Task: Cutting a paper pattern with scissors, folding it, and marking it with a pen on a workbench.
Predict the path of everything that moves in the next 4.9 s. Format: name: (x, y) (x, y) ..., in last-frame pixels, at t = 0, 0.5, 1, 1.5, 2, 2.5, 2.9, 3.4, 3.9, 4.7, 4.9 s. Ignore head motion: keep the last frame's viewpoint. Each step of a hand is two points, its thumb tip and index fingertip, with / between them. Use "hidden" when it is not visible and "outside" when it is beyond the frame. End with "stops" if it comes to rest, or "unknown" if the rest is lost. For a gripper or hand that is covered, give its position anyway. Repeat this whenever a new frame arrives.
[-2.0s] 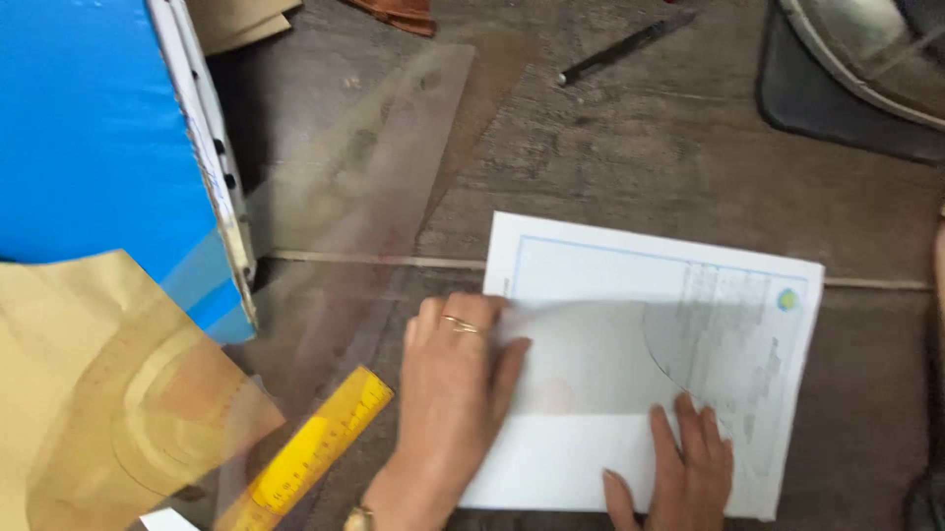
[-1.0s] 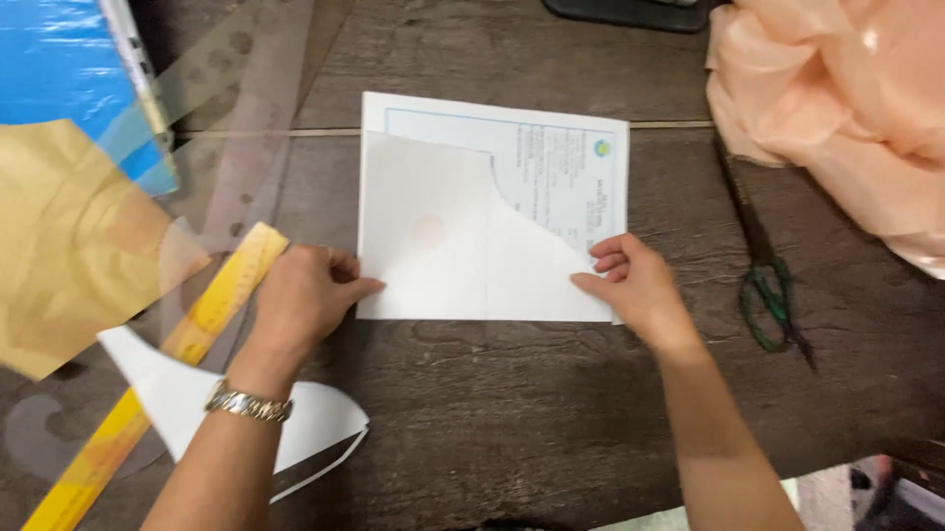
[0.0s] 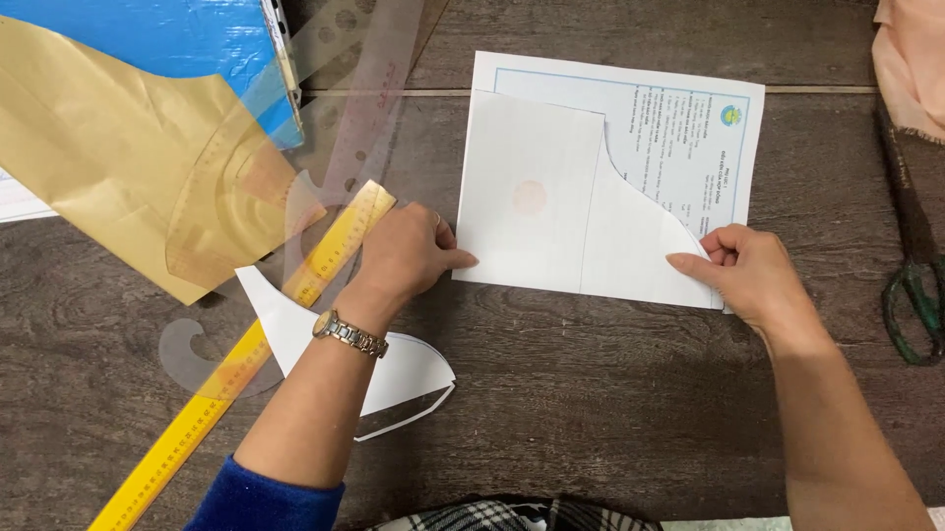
left hand: (472, 264)/(448, 264) (474, 266)/(450, 264) (439, 266)/(471, 263) (473, 299)/(487, 277) (539, 342)/(542, 278) (571, 361)/(583, 281) (578, 352)/(574, 262) (573, 355)/(582, 265) (578, 371)/(576, 270) (578, 382)/(583, 275) (555, 372)/(528, 268)
right hand: (674, 260)/(703, 266) (674, 260)/(705, 266) (674, 260)/(706, 266) (673, 259)/(708, 266) (673, 259)/(709, 266) (676, 269)/(698, 260) (675, 266)/(703, 255) (599, 233)/(604, 182) (577, 237)/(588, 180) (575, 239)/(584, 182) (567, 243)/(581, 185)

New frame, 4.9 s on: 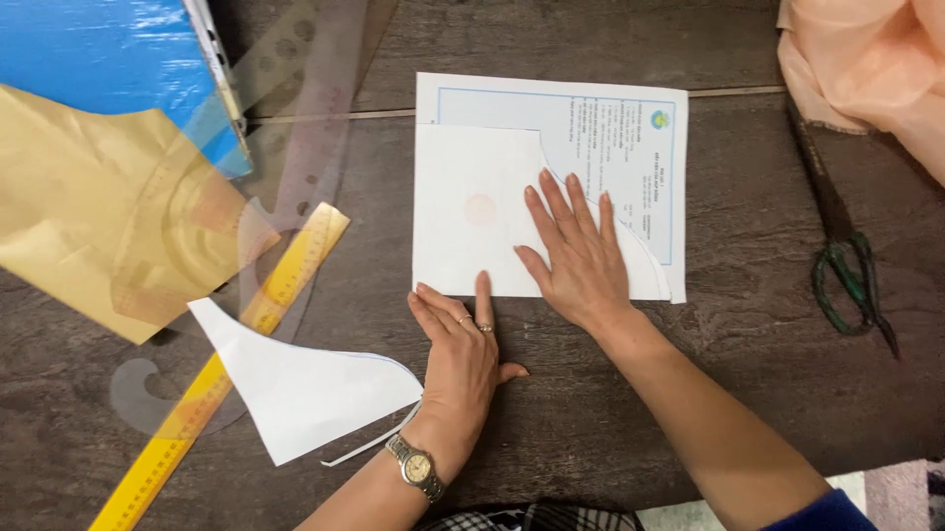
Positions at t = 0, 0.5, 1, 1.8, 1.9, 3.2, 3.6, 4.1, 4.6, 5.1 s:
folded white paper pattern with printed text: (548, 189) (551, 189) (544, 186) (544, 172) (546, 176) (558, 200) (570, 226) (559, 230) (559, 228) (546, 234)
left hand: (520, 376)/(484, 277) (466, 345)/(402, 308) (526, 237)/(504, 175) (517, 203)/(477, 132) (520, 205)/(481, 135) (440, 231)/(394, 209) (454, 311)/(455, 312) (519, 376)/(545, 308) (522, 344)/(558, 305) (531, 353)/(551, 314)
right hand: (518, 250)/(526, 194) (517, 250)/(526, 192) (527, 242)/(525, 184) (519, 237)/(527, 181) (520, 242)/(530, 184) (607, 293)/(617, 251) (596, 302)/(599, 264) (590, 322)/(578, 301) (595, 316)/(592, 294) (600, 284)/(595, 258)

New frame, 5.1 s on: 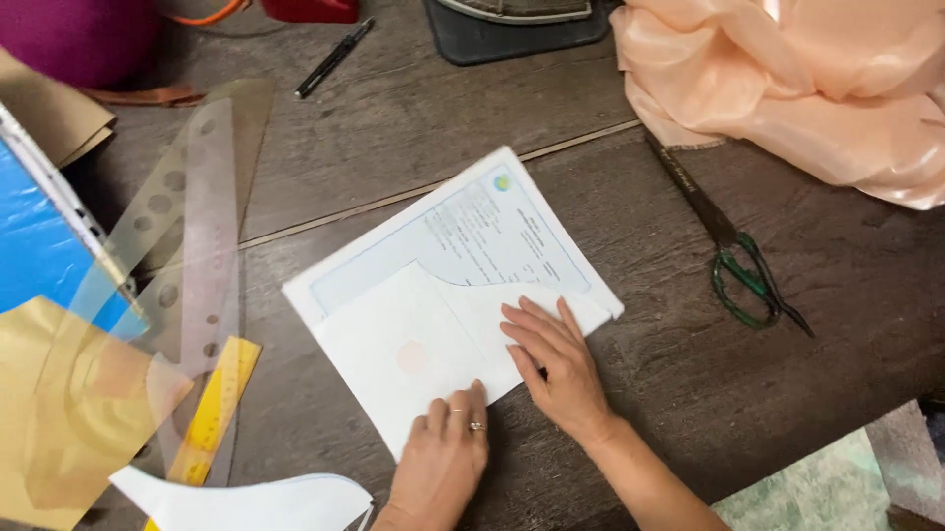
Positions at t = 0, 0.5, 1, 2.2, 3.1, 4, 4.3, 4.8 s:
folded white paper pattern with printed text: (452, 310) (471, 338) (462, 340) (467, 330) stops
black pen: (334, 59) (334, 59) (334, 59) (334, 59) (377, 96) (481, 348) (473, 353) (472, 353)
left hand: (467, 426)/(478, 383) (492, 437)/(504, 397) (440, 428)/(439, 384) (451, 423)/(440, 383) (455, 429)/(446, 376) (486, 424)/(482, 378) stops
right hand: (508, 349)/(498, 326) (494, 355)/(483, 323) (486, 348)/(473, 318) (351, 225)/(325, 202) (361, 107)/(369, 104) (471, 348)/(462, 338) (458, 353)/(454, 348) (457, 355)/(452, 350)

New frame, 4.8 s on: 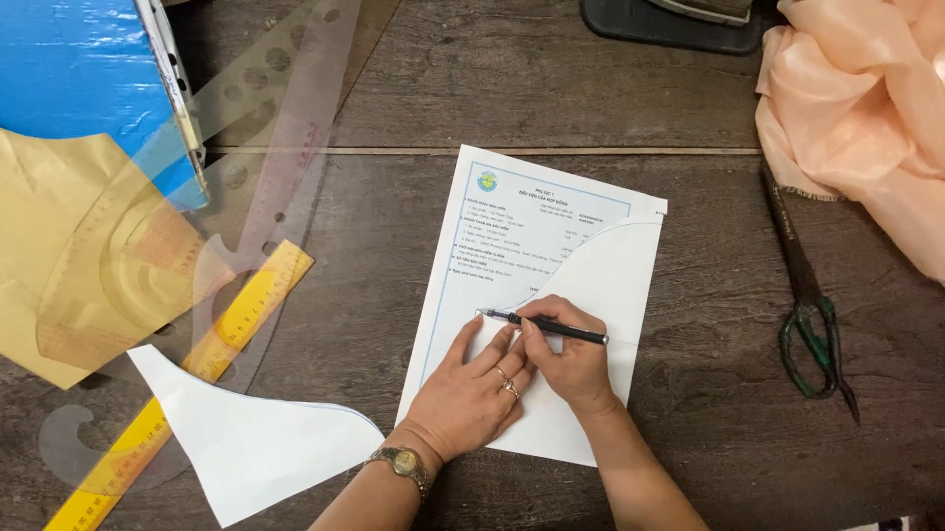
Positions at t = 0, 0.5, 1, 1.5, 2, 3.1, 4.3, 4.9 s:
black pen: (545, 324) (563, 324) (545, 323) (563, 323) (590, 315) (593, 318) (585, 319) (613, 298)
right hand: (526, 322)/(521, 316) (540, 316)/(537, 316) (527, 318)/(522, 318) (541, 315)/(538, 315) (566, 306)/(564, 306) (570, 306)/(566, 304) (565, 310)/(559, 311) (591, 290)/(589, 288)

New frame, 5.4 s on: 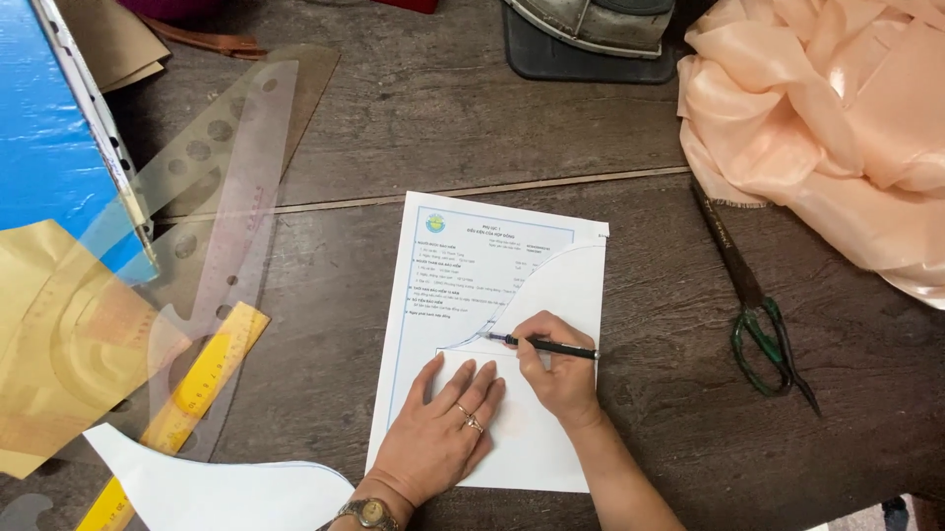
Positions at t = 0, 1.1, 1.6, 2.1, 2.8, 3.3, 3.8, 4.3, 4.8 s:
black pen: (540, 345) (570, 309) (563, 316) (574, 303) (601, 277) (597, 287) (606, 278) (613, 275) (620, 276)
right hand: (519, 337)/(516, 342) (549, 303)/(545, 300) (545, 308)/(539, 310) (555, 294)/(552, 294) (584, 269)/(586, 264) (582, 282)/(577, 273) (594, 275)/(593, 265) (599, 270)/(599, 259) (609, 268)/(608, 259)

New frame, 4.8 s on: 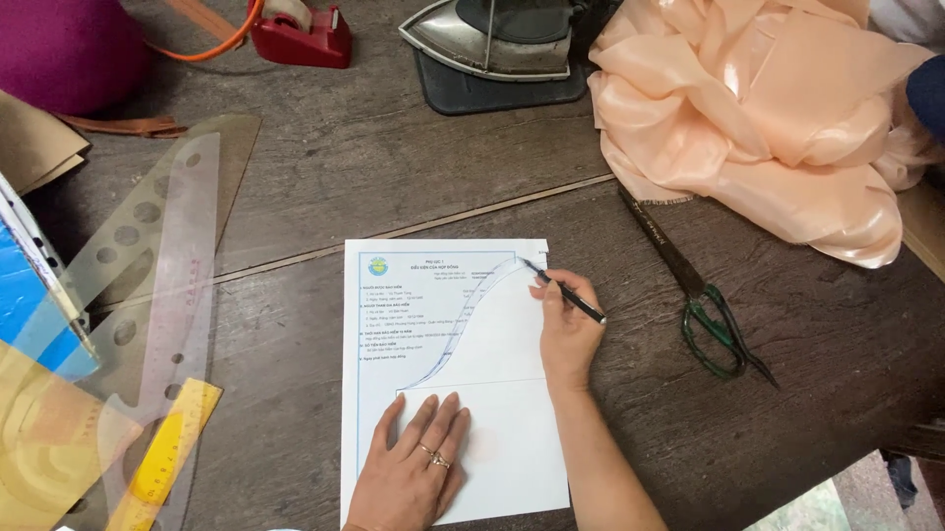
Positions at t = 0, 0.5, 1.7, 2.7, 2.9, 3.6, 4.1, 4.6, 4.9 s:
folded white paper pattern with printed text: (450, 376) (450, 376) (450, 377) (457, 386) (465, 393) (452, 363) (443, 362) (485, 416) (482, 401)
black pen: (563, 291) (568, 290) (597, 296) (614, 305) (633, 295) (659, 277) (661, 275) (652, 277) (635, 280)
left hand: (462, 458)/(465, 411) (462, 457)/(467, 411) (462, 460)/(467, 411) (578, 487)/(527, 426) (570, 474)/(545, 425) (474, 500)/(492, 424) outside/(443, 507) (417, 517)/(413, 480) (394, 459)/(375, 497)
right hand: (551, 285)/(549, 276) (556, 288)/(554, 277) (586, 278)/(581, 267) (582, 323)/(589, 293) (599, 318)/(606, 287) (632, 288)/(636, 266) (637, 283)/(639, 261) (613, 296)/(628, 266) (595, 305)/(612, 266)

